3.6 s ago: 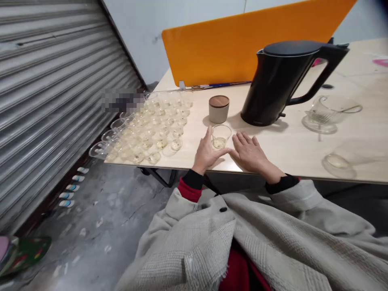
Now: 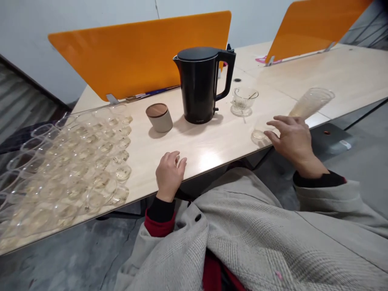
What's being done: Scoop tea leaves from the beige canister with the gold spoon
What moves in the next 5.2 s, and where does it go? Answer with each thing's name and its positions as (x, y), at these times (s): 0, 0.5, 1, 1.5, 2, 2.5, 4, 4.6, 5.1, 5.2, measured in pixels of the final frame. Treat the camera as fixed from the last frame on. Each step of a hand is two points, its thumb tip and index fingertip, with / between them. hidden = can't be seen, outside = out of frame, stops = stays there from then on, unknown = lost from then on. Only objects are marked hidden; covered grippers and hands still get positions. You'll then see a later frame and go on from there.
clear plastic cup: (266, 134) (201, 136) (165, 145) (171, 146) stops
black electric kettle: (198, 85) (198, 85) (198, 85) (198, 85) (198, 85) (198, 85) (198, 85) (205, 83) (208, 81) (208, 81)
left hand: (184, 158)/(182, 155) (168, 159)/(167, 154) (168, 159)/(165, 152) (170, 160)/(162, 146) (172, 160)/(164, 145) (171, 161)/(162, 147) (172, 160)/(163, 147) stops
right hand: (267, 128)/(265, 124) (206, 135)/(204, 139) (164, 148)/(163, 149) (175, 147)/(175, 151) (173, 150)/(168, 147) (178, 113)/(178, 109) (225, 60)/(227, 53) (226, 49)/(228, 58) unknown

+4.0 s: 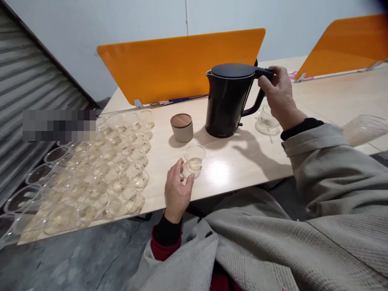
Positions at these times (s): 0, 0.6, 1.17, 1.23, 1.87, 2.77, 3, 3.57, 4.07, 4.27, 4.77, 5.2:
beige canister: (182, 130) (182, 130) (182, 130) (182, 130) (182, 130) (182, 130) (183, 131) (190, 120) (223, 168) (210, 179) (202, 184) (199, 183)
round wooden lid: (181, 120) (181, 120) (181, 120) (181, 120) (181, 120) (181, 120) (182, 121) (192, 110) (229, 159) (212, 174) (203, 179) (200, 179)
black electric kettle: (229, 100) (234, 99) (239, 98) stops
left hand: (190, 174)/(183, 159) (190, 174)/(183, 161) (190, 174)/(185, 161) (191, 174)/(185, 161) (190, 176)/(184, 159) (193, 176)/(180, 158) (193, 176)/(181, 158) (190, 175)/(179, 159) (180, 175)/(174, 166) (186, 182)/(180, 171) (212, 208)/(187, 172) (211, 191)/(189, 171)
right hand: (259, 77)/(261, 70) (261, 67)/(262, 75) unknown

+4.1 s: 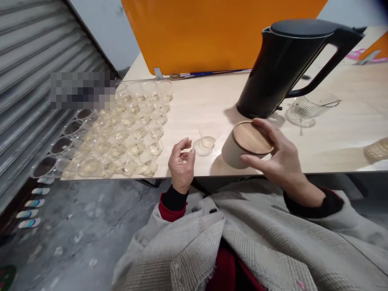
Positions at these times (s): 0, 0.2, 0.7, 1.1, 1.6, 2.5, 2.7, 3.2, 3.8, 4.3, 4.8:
beige canister: (242, 148) (225, 157) (216, 161) (212, 160) (210, 160) (213, 159) (214, 160) (217, 160) (220, 165) stops
round wooden lid: (252, 138) (229, 152) (219, 155) (215, 155) (228, 142) (262, 137) stops
long gold spoon: (323, 106) (323, 106) (323, 106) (323, 106) (323, 106) (323, 106) (319, 105) (295, 121) (238, 158) (232, 163) (234, 157)
left hand: (194, 149)/(189, 140) (200, 156)/(195, 146) (222, 185)/(202, 147) (222, 170)/(204, 147) (222, 170)/(202, 146) (222, 171)/(201, 146) (223, 172)/(202, 146) (225, 174)/(204, 146) (227, 177)/(206, 149) stops
right hand: (237, 154)/(250, 118) (217, 171)/(226, 132) (208, 175)/(217, 136) (202, 166)/(211, 138) (220, 150)/(223, 127) (317, 109)/(348, 97) (316, 102)/(322, 98) unknown

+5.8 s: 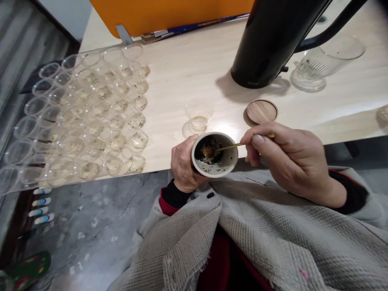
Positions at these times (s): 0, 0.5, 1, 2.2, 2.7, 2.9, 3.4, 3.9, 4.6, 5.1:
beige canister: (215, 156) (214, 157) (211, 148) (208, 148) (205, 146) (204, 146) (206, 146) (209, 147) (201, 151) (237, 115)
round wooden lid: (261, 112) (261, 112) (261, 112) (261, 112) (261, 112) (261, 112) (261, 112) (256, 119) (201, 152) (255, 102)
long gold spoon: (234, 145) (232, 156) (232, 143) (214, 105) outside (374, 45) (359, 56) stops
left hand: (224, 167)/(195, 141) (225, 167)/(196, 141) (222, 162)/(192, 136) (220, 161)/(190, 135) (217, 157)/(190, 134) (217, 157)/(189, 133) (217, 157)/(189, 134) (220, 160)/(192, 134) (219, 159)/(195, 134) (219, 168)/(202, 138)
right hand: (251, 138)/(240, 148) (242, 156)/(232, 162) (263, 121)/(259, 132) (237, 108)/(225, 111) outside outside (322, 80)/(342, 64) (243, 126)/(244, 101) (193, 174)/(188, 130) (230, 120)/(234, 70)

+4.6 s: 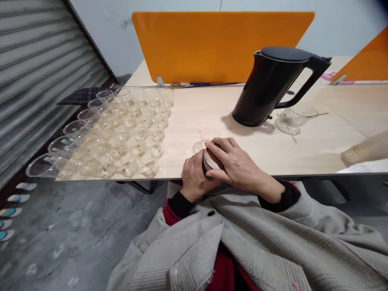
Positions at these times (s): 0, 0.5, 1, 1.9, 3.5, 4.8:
beige canister: (209, 164) (238, 138) (209, 111) stops
round wooden lid: (212, 160) (250, 130) (210, 99) (207, 101) stops
black electric kettle: (270, 86) (270, 86) (270, 86) (270, 86) (280, 103) (279, 152)
left hand: (223, 174)/(206, 150) (223, 179)/(211, 153) (211, 165)/(205, 150) (206, 150)/(200, 134) (202, 152)/(196, 140) (273, 172)/(256, 153)
right hand: (204, 177)/(203, 145) (234, 141)/(237, 112) (202, 109)/(203, 93) (223, 124)/(212, 131) (321, 91)/(324, 98) (294, 103)/(309, 105)

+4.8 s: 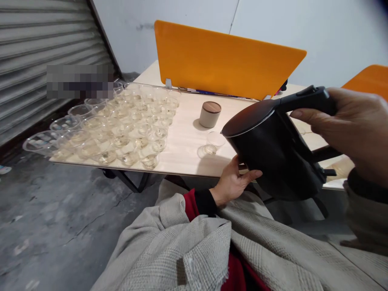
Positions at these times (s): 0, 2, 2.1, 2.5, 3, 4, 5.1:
black electric kettle: (274, 150) (265, 102) (264, 99) (262, 97) (263, 98) (266, 98) (266, 98)
left hand: (267, 171)/(252, 156) (205, 143)/(203, 133) (206, 144)/(203, 133) (207, 146)/(203, 134) (206, 146)/(203, 135) (204, 147)/(202, 134) (208, 150)/(206, 137)
right hand: (288, 114)/(300, 117) (300, 88)/(301, 96) (297, 86)/(299, 94) (290, 90)/(294, 89) (287, 95)/(288, 92) unknown

